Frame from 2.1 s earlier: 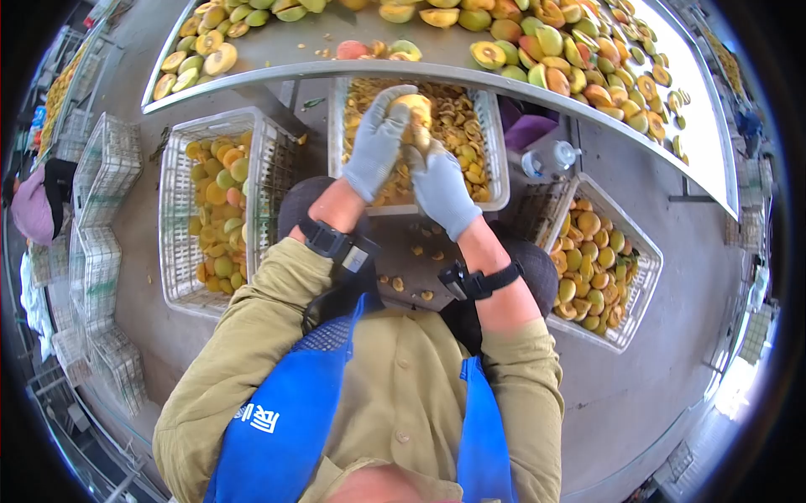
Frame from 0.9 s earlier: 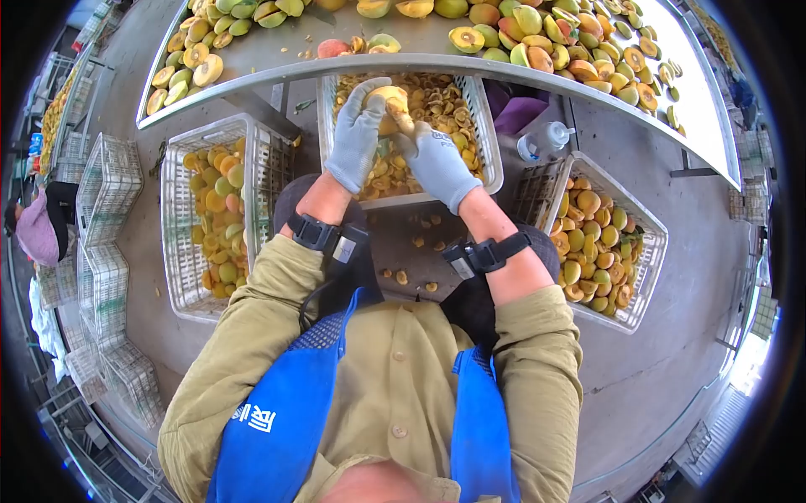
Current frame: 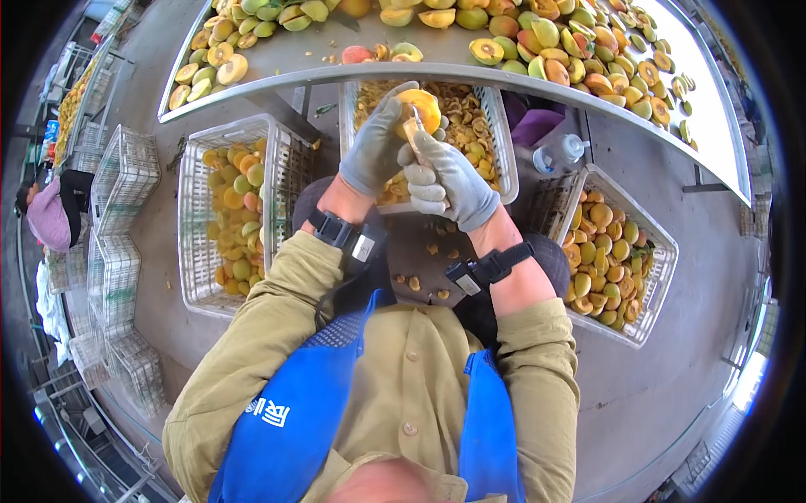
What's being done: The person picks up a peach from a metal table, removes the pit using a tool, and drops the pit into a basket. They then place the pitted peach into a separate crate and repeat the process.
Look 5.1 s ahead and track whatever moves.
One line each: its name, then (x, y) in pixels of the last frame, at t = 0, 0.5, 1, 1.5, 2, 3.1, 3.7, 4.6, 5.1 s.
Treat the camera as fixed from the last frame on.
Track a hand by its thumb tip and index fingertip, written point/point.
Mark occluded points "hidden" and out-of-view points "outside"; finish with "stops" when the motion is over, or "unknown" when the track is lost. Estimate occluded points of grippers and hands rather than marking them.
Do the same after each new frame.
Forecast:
wooden-handled pitting tool: (417, 138) (430, 150) (476, 133) (524, 127) (571, 142) (566, 142) (510, 122) (442, 126) (438, 129)
yellow peach half: (419, 111) (277, 130) hidden hidden hidden hidden hidden hidden hidden
green-skinned peach half: (486, 52) (486, 52) (486, 52) (465, 42) (425, 41) stops
yellow-green peach half: hidden hidden hidden hidden hidden (471, 33) (434, 103) stops
left hand: (396, 97)/(420, 92) (269, 122)/(271, 107) (422, 50)/(423, 27) (461, 31)/(463, 21) (416, 49)/(409, 34) (480, 40)/(473, 21) (415, 85)/(438, 84) stops
right hand: (421, 132)/(405, 160) (424, 154)/(424, 177) (470, 137)/(457, 153) (520, 124)/(503, 134) (585, 127)/(559, 127) (572, 129)/(551, 132) (509, 119)/(492, 138) (432, 140)/(432, 144) (428, 139)/(433, 147)

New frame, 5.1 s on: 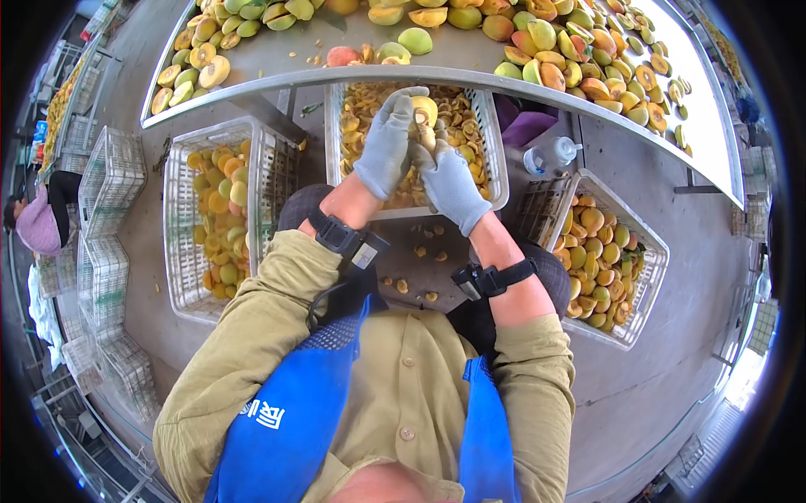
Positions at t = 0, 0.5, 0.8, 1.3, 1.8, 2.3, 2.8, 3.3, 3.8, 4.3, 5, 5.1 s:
wooden-handled pitting tool: (427, 136) (421, 139) (425, 141) (425, 143) (411, 141) (414, 145) (427, 159) (430, 152) (450, 134) (444, 146) (437, 136) (437, 136)
yellow-green peach half: (423, 111) (424, 112) (423, 117) (425, 117) (418, 117) (392, 126) (200, 189) hidden hidden hidden hidden hidden
orange-yellow peach half: hidden hidden hidden hidden hidden hidden hidden hidden hidden (315, 9) (419, 112) (417, 111)
left hand: (405, 96)/(425, 94) (403, 97)/(425, 94) (402, 96)/(429, 96) (406, 98)/(425, 95) (402, 93)/(424, 98) (375, 101)/(389, 103) (213, 182)/(204, 169) (400, 110)/(402, 97) (353, 19)/outside (327, 24)/(316, 4) (406, 96)/(423, 91) (408, 96)/(423, 88)
right hand: (416, 146)/(421, 155) (420, 137)/(414, 165) (426, 140)/(417, 171) (417, 142)/(414, 171) (414, 145)/(404, 175) (415, 148)/(407, 177) (432, 153)/(417, 184) (436, 144)/(416, 177) (449, 135)/(431, 160) (439, 155)/(430, 173) (429, 153)/(446, 158) (427, 152)/(445, 158)

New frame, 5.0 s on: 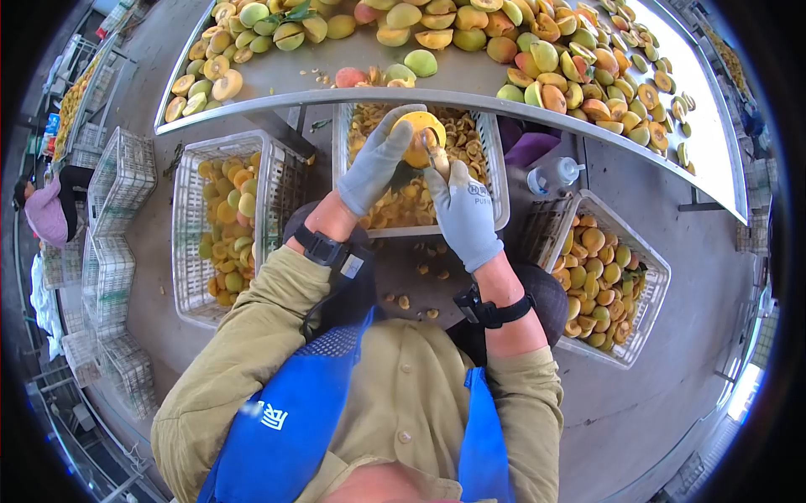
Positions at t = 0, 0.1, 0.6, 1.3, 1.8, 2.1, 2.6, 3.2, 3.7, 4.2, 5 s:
wooden-handled pitting tool: (437, 158) (438, 158) (424, 173) (420, 174) (444, 178) (411, 177) (430, 170) (440, 173) (436, 162) (423, 162) (418, 165)
orange-yellow peach half: (419, 136) (418, 135) (417, 148) (426, 149) (280, 159) hidden hidden hidden hidden hidden hidden
yellow peach half: hidden hidden hidden hidden hidden hidden (308, 38) (395, 129) (420, 137) stops
left hand: (407, 120)/(425, 115) (409, 120)/(425, 112) (411, 125)/(430, 123) (403, 126)/(431, 131) (264, 145)/(277, 130) (248, 91)/(245, 68) (308, 42)/(312, 28) (387, 124)/(393, 104) (403, 120)/(422, 117) (408, 118)/(422, 117) (409, 125)/(418, 122)
right hand: (429, 175)/(446, 180) (428, 174)/(445, 180) (416, 185)/(420, 201) (433, 173)/(412, 202) (443, 179)/(432, 203) (408, 183)/(403, 206) (423, 180)/(426, 200) (427, 188)/(433, 196) (424, 180)/(441, 184) (408, 175)/(422, 178) (403, 178)/(415, 182)

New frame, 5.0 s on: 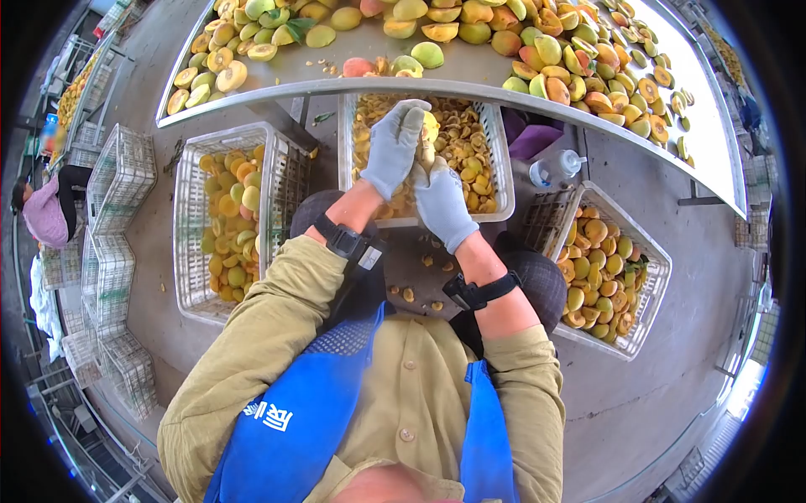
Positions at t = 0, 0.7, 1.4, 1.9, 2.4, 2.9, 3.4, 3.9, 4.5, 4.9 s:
wooden-handled pitting tool: (427, 153) (427, 154) (431, 158) (419, 167) (424, 177) (419, 165) (435, 177) (421, 167) (436, 145) (427, 145)
yellow peach half: (428, 127) (428, 127) (431, 134) (423, 142) (430, 152) (316, 131) hidden hidden hidden hidden
yellow-green peach half: (262, 52) (262, 52) (262, 52) (262, 52) (262, 52) (262, 52) (262, 52) (278, 41) (425, 123) (424, 120)
left hand: (421, 112)/(428, 111) (424, 114)/(428, 111) (418, 113)/(431, 115) (418, 120)/(426, 122) (429, 123)/(441, 137) (305, 108)/(317, 107) (235, 70)/(231, 61) (281, 42)/(271, 31) (394, 100)/(424, 98) (400, 100)/(422, 103)
right hand: (413, 166)/(424, 171) (417, 163)/(417, 180) (420, 171)/(430, 170) (407, 175)/(415, 182) (414, 186)/(413, 205) (420, 174)/(413, 196) (427, 178)/(424, 197) (410, 178)/(416, 193) (426, 166)/(439, 166) (416, 161)/(426, 162)

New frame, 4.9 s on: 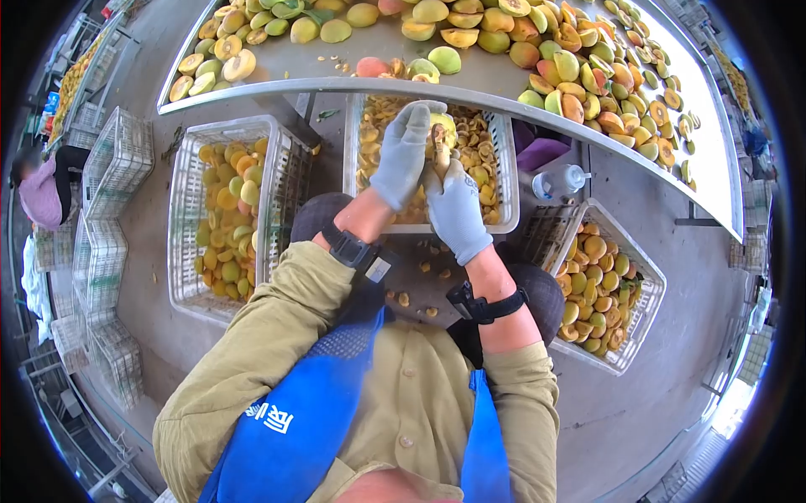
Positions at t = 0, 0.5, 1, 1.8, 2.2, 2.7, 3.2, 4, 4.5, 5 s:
wooden-handled pitting tool: (441, 155) (444, 170) (457, 194) (432, 171) (425, 158) (461, 154) (452, 152) (438, 169) (447, 183) (440, 179)
yellow-green peach half: (442, 130) (452, 146) (325, 134) hidden hidden hidden hidden hidden hidden hidden
yellow peach half: hidden hidden hidden (233, 46) (272, 31) (452, 128) (454, 121) (441, 139) (447, 159) (444, 152)
left hand: (419, 107)/(440, 111) (435, 116)/(457, 124) (320, 114)/(332, 107) (234, 53)/(227, 34) (275, 28)/(272, 19) (430, 100)/(453, 100) (440, 97)/(456, 101) (441, 118)/(445, 120) (449, 134)/(458, 142) (443, 128)/(454, 137)
right hand: (428, 171)/(438, 172) (449, 179)/(429, 196) (454, 185)/(442, 203) (424, 178)/(425, 195) (414, 173)/(418, 185) (450, 170)/(460, 174) (439, 165)/(447, 167) (421, 183)/(424, 198) (434, 201)/(439, 215) (428, 199)/(438, 214)

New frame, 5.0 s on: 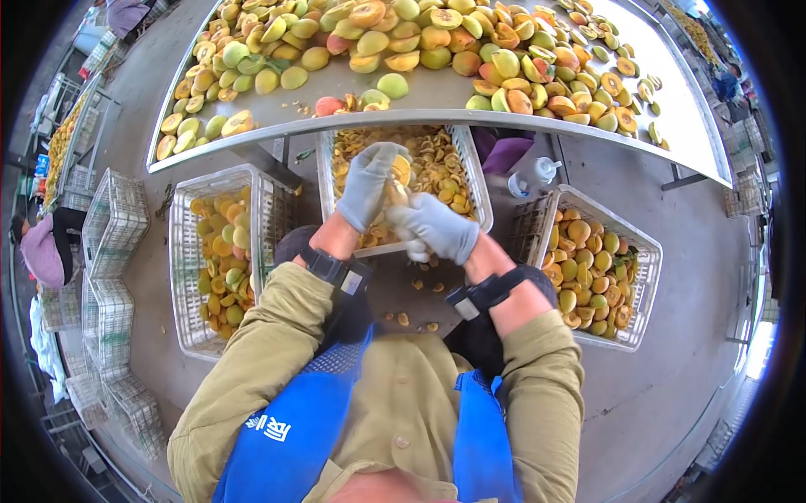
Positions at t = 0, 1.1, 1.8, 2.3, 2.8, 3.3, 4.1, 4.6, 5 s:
wooden-handled pitting tool: (397, 194) (391, 209) (434, 183) (424, 201) (435, 175) (407, 179) (395, 183) (388, 192) (383, 204)
orange-yellow peach half: hidden hidden hidden (318, 47) (406, 166) (390, 160) (389, 158) (389, 167) (388, 181)
left hand: (392, 148)/(406, 154) (247, 211)/(248, 199) (342, 5)/outside (328, 61)/(321, 39) (397, 170)/(408, 139) (370, 143)/(389, 136) (374, 140)/(387, 143) (380, 144)/(392, 148) (381, 155)/(399, 162)
right hand: (389, 214)/(401, 226) (388, 214)/(382, 235) (420, 193)/(430, 219) (413, 214)/(416, 227) (421, 184)/(419, 195) (396, 196)/(410, 198) (386, 198)/(394, 197) (375, 210)/(378, 221) (380, 217)/(383, 233)

